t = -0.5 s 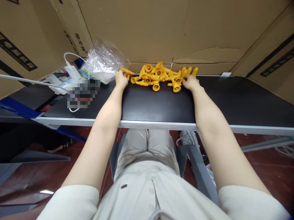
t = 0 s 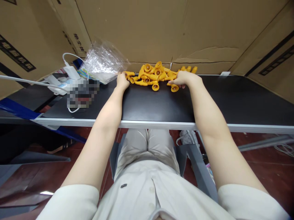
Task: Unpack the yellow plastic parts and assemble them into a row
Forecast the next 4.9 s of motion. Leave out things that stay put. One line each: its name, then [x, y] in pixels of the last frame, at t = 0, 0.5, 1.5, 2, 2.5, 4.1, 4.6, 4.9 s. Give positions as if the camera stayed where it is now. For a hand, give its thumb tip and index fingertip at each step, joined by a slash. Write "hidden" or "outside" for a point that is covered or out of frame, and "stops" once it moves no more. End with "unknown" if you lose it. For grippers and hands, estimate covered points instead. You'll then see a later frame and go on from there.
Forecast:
yellow T-handle corkscrew: [172, 77] [173, 67] [144, 71] [144, 73] [138, 68] [120, 74] stops
yellow plastic sleeve: [175, 87] [179, 73] [156, 72] [156, 73] [164, 66] [192, 74] [192, 71] [191, 73]
left hand: [131, 76]/[129, 79] [130, 80]/[131, 78] [146, 76]/[149, 69] [145, 77]/[147, 69] [140, 74]/[142, 68] [122, 77]/[124, 75] [130, 74]/[133, 68] [142, 79]/[146, 69]
right hand: [166, 85]/[173, 85] [170, 77]/[175, 76] [158, 74]/[156, 70] [157, 76]/[157, 71] [165, 66]/[162, 62] [187, 81]/[189, 80] [185, 74]/[185, 74] [167, 71]/[165, 72]

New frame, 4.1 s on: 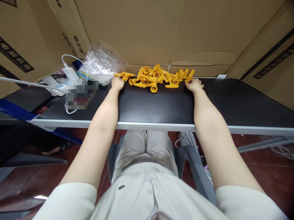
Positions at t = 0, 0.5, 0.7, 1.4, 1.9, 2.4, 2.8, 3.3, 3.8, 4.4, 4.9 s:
yellow T-handle corkscrew: hidden hidden hidden [139, 71] [142, 77] [137, 71] [120, 67] [120, 73] [117, 67] [127, 73] [127, 73]
yellow plastic sleeve: hidden hidden [165, 75] [150, 75] [152, 77] [163, 71] [178, 64] [189, 76] [190, 75] [193, 75] [193, 75]
left hand: [121, 78]/[123, 77] [129, 76]/[132, 70] [141, 81]/[144, 71] [141, 77]/[144, 73] [145, 79]/[145, 76] [140, 76]/[142, 72] [128, 78]/[126, 66] [129, 78]/[128, 74] [125, 76]/[125, 69] [129, 80]/[131, 76] [129, 81]/[129, 76]
right hand: [185, 83]/[187, 82] [183, 77]/[183, 77] [165, 73]/[164, 74] [151, 79]/[150, 75] [155, 79]/[154, 76] [161, 72]/[160, 67] [174, 64]/[175, 62] [188, 82]/[191, 77] [187, 83]/[185, 82] [187, 84]/[188, 81] [187, 84]/[190, 83]

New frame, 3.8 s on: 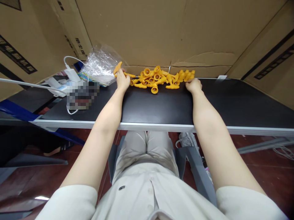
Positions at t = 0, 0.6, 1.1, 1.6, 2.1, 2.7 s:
yellow T-handle corkscrew: [118, 68] [128, 74] stops
black smartphone with cable: [83, 96] [83, 96] [83, 96] [83, 96] [92, 94] [96, 88]
left hand: [126, 77]/[126, 70] [129, 81]/[131, 77] [129, 82]/[130, 77] [109, 77]/[103, 73] [93, 83]/[89, 80] [101, 81]/[93, 76]

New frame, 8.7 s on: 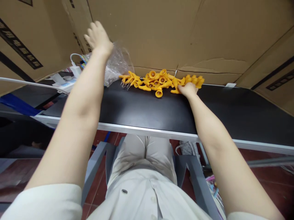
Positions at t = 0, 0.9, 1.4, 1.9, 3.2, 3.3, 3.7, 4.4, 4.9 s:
yellow T-handle corkscrew: hidden [169, 63] [147, 64] [149, 73] [132, 68] [131, 69] [129, 74] [128, 74] [130, 75]
yellow plastic sleeve: [181, 82] [180, 66] [163, 72] [162, 76] [194, 84] [193, 83] [193, 81] hidden hidden
yellow T-handle corkscrew: [176, 92] [176, 92] [176, 92] [176, 92] [176, 92] [176, 92] [176, 92] [184, 101] [188, 94]
yellow plastic sleeve: [175, 84] [175, 84] [175, 84] [175, 84] [175, 84] [175, 84] [175, 84] [179, 88] [191, 74]
right hand: [178, 85]/[183, 86] [175, 68]/[177, 63] [160, 77]/[161, 70] [165, 77]/[163, 73] [190, 86]/[193, 84] [188, 87]/[191, 84] [190, 88]/[189, 87] [176, 89]/[181, 87] [184, 78]/[190, 70]

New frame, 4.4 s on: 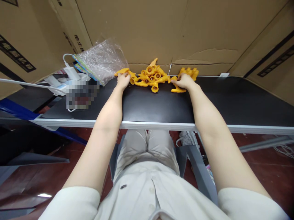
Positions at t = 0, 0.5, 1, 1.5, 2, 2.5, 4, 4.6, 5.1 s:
yellow T-handle corkscrew: [178, 90] [181, 83] [158, 54] [143, 65] [143, 70] [145, 73] [120, 65] [124, 71] [128, 71]
yellow plastic sleeve: [175, 81] [184, 66] [172, 62] [158, 70] [157, 70] [160, 72] [194, 76] [193, 73] hidden
left hand: [129, 76]/[129, 73] [127, 80]/[126, 75] [147, 71]/[147, 55] [145, 72]/[148, 64] [144, 75]/[147, 67] [146, 76]/[148, 70] [127, 75]/[126, 66] [125, 80]/[127, 71] [126, 79]/[128, 72]
right hand: [172, 83]/[177, 80] [179, 71]/[184, 63] [168, 64]/[170, 58] [157, 75]/[155, 68] [158, 73]/[157, 69] [158, 73]/[154, 69] [191, 79]/[192, 76] [192, 74]/[191, 72] [170, 79]/[167, 73]

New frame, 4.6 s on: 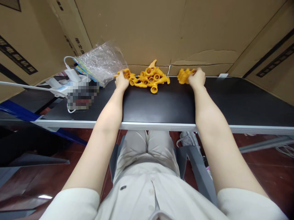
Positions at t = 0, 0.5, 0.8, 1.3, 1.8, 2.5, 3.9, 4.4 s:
yellow T-handle corkscrew: hidden hidden hidden hidden [148, 67] [146, 74] [118, 71] [122, 74]
yellow plastic sleeve: [164, 79] [164, 79] [163, 81] [162, 79] [160, 70] [157, 74] [201, 77] [199, 72]
left hand: [125, 81]/[126, 73] [126, 80]/[128, 73] [130, 82]/[130, 76] [131, 82]/[127, 74] [150, 78]/[153, 66] [147, 78]/[149, 71] [125, 78]/[122, 69] [123, 77]/[124, 75]
right hand: [191, 75]/[190, 73] [169, 80]/[166, 74] [165, 86]/[162, 78] [162, 83]/[159, 78] [162, 73]/[160, 67] [157, 77]/[156, 72] [198, 79]/[199, 77] [199, 77]/[199, 69]

